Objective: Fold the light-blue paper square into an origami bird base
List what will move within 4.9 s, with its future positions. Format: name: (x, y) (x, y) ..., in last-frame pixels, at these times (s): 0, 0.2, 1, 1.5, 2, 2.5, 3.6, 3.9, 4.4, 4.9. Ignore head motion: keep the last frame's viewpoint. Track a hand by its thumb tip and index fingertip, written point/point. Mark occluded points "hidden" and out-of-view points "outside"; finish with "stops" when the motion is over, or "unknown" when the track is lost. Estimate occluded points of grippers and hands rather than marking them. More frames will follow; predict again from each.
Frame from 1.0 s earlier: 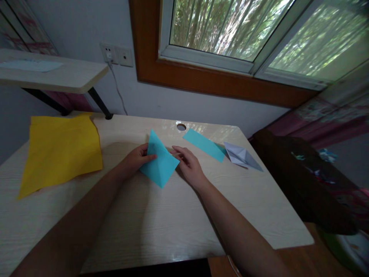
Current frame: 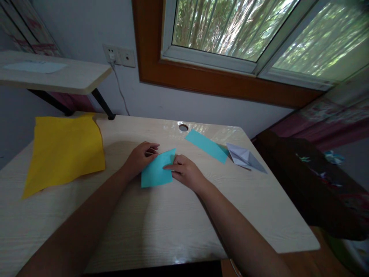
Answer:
light-blue folded paper square: (159, 169) (158, 170) (163, 162) (159, 166) stops
left hand: (158, 154)/(159, 147) (158, 156)/(161, 152) (158, 171)/(167, 161) (141, 189)/(155, 184) (152, 182)/(153, 185) (143, 187)/(155, 186) (143, 188)/(153, 188) (142, 190)/(152, 190) (143, 193)/(153, 192) (144, 196)/(155, 195)
right hand: (169, 172)/(163, 169) (168, 174)/(163, 170) (169, 176)/(166, 173) (169, 174)/(168, 174) (167, 168)/(167, 170) (165, 165)/(168, 169) (166, 168)/(166, 171) (164, 166)/(168, 170) stops

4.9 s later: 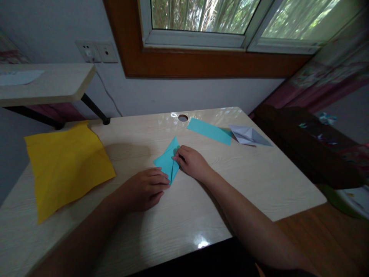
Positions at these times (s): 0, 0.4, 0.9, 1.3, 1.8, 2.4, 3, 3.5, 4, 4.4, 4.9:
left hand: (162, 193)/(172, 190) (163, 194)/(173, 190) (162, 194)/(173, 190) (163, 186)/(174, 180) (161, 186)/(175, 182) (162, 186)/(176, 181) (164, 184)/(175, 179) (165, 184)/(174, 177) (164, 184)/(174, 179) (164, 183)/(174, 180) (165, 184)/(177, 176)

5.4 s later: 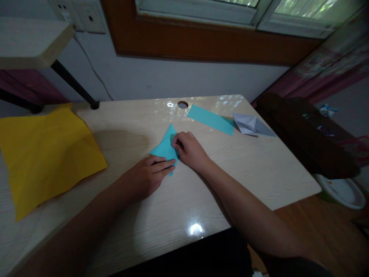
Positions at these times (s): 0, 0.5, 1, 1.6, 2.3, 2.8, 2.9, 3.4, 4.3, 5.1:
right hand: (175, 144)/(174, 146) (176, 144)/(174, 146) (174, 143)/(173, 144) (173, 143)/(173, 144) (177, 140)/(177, 142) (176, 153)/(175, 143) (178, 151)/(178, 142) (174, 149)/(177, 137) (173, 150)/(177, 139) (177, 139)/(180, 138)

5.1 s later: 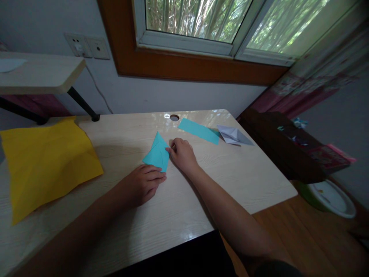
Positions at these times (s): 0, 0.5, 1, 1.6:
right hand: (169, 148)/(172, 147) (165, 156)/(169, 151) (169, 151)/(172, 151) (169, 151)/(171, 151)

